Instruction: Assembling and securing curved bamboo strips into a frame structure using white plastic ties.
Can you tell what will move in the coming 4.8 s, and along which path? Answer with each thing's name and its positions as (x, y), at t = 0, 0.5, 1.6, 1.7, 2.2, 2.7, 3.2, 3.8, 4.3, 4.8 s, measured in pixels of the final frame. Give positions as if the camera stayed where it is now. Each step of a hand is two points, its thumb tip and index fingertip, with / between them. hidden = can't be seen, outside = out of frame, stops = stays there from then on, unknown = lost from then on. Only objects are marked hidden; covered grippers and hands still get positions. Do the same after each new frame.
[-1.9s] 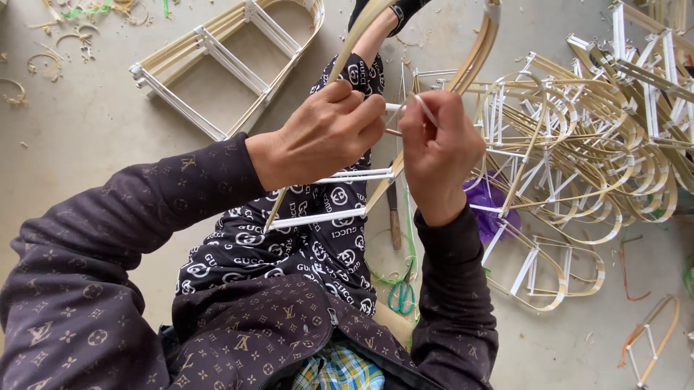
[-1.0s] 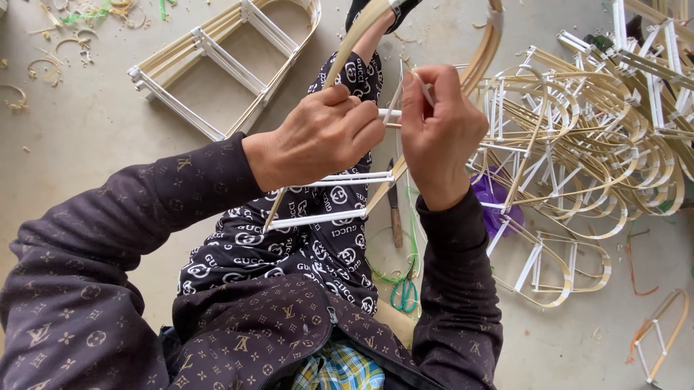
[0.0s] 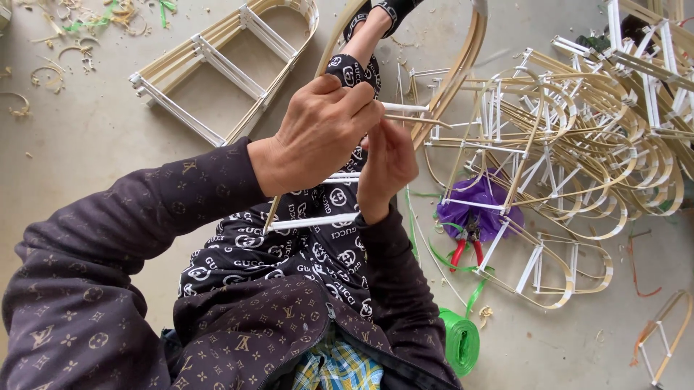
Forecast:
curved bamboo frame with white crossbars: (352, 177) (376, 182) (355, 189) (357, 181) (378, 182) (380, 183) (355, 187) (374, 184) (379, 190) (370, 184)
short bamboo stick: (407, 118) (403, 134) (420, 141) (415, 132) (402, 134) (416, 139) (418, 137) (413, 139) (416, 135) (419, 131)
white tie strip: (382, 121) (414, 119) (406, 130) (409, 146) (429, 126) (410, 107) (412, 85) (403, 154) (427, 128) (415, 89)
left hand: (365, 125)/(372, 113) (374, 135)/(377, 126) (378, 139)/(385, 125) (374, 137)/(376, 128) (373, 139)/(381, 124) (381, 133)/(386, 126) (378, 130)/(381, 124) (373, 136)/(376, 127) (380, 145)/(382, 140) (389, 129)/(388, 126)
right hand: (371, 128)/(377, 118) (416, 122)/(422, 125) (386, 140)/(390, 136) (380, 152)/(384, 151) (416, 111)/(424, 117) (406, 131)/(421, 116) (385, 130)/(391, 117) (404, 162)/(413, 164) (417, 108)/(426, 115) (389, 158)/(402, 137)

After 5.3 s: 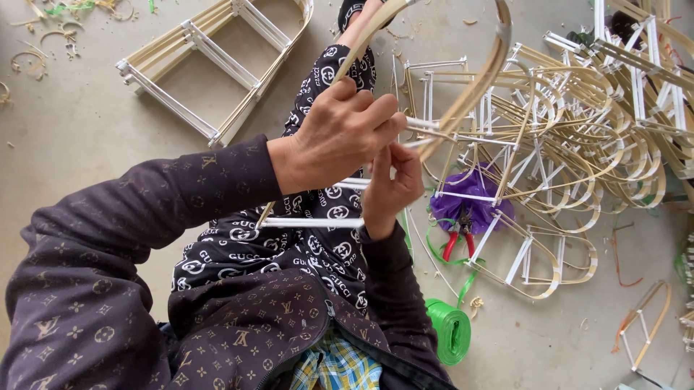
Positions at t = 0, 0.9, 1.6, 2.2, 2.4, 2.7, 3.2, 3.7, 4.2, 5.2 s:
curved bamboo frame with white crossbars: (358, 183) (379, 183) (356, 190) (379, 189) (381, 186) (380, 184) (366, 177) (377, 178) (372, 173) (388, 180)
short bamboo stick: (421, 131) (415, 137) (428, 134) (441, 145) (434, 138) (424, 128) (416, 122) (406, 124) (407, 112) (412, 138)
white tie strip: (414, 143) (422, 95) (392, 125) (415, 123) (417, 115) (426, 123) (413, 126) (414, 125) (406, 117) (396, 146)
long white tie strip: hidden hidden hidden hidden hidden hidden hidden hidden (427, 177) (397, 141)
left hand: (382, 138)/(390, 124) (385, 134)/(394, 125) (393, 139)/(402, 123) (384, 138)/(386, 130) (389, 133)/(396, 124) (389, 129)/(394, 122) (388, 132)/(396, 112) (384, 128)/(388, 117) (378, 110)/(372, 112) (387, 131)/(393, 128)
right hand: (384, 149)/(388, 149) (428, 111)/(438, 103) (397, 142)/(397, 139) (423, 113)/(432, 119) (420, 109)/(428, 113) (446, 125)/(457, 114) (391, 121)/(393, 112) (421, 128)/(416, 132) (495, 159)/(484, 155) (396, 174)/(399, 176)

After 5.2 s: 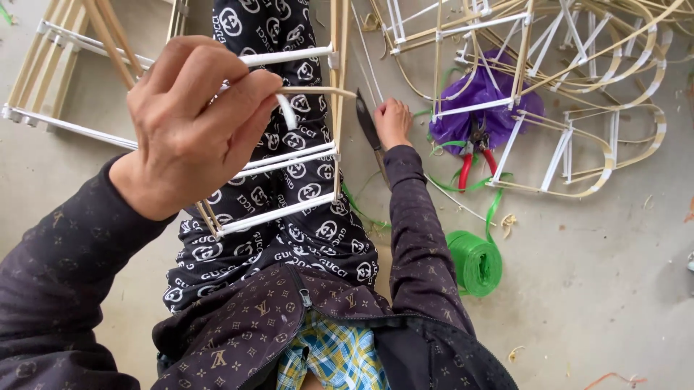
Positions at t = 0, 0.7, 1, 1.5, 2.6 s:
curved bamboo frame with white crossbars: (293, 157) (294, 151) (295, 148) (287, 154) (300, 172)
short bamboo stick: (304, 90) (323, 76) (319, 85) (315, 85) (341, 100)
white tie strip: (286, 109) (336, 75) (323, 86) (320, 107) (347, 109)
long white tie strip: (369, 67) (359, 217) (372, 229) (394, 226) (371, 187)
left hand: (268, 93)/(268, 87) (274, 97)/(287, 87) (265, 105)/(281, 88) (272, 97)/(272, 94) (287, 110)/(305, 97)
right hand: (378, 107)/(382, 108) (377, 253)/(371, 240) (368, 185)/(371, 187) (402, 161)/(396, 152) (368, 103)/(354, 107)

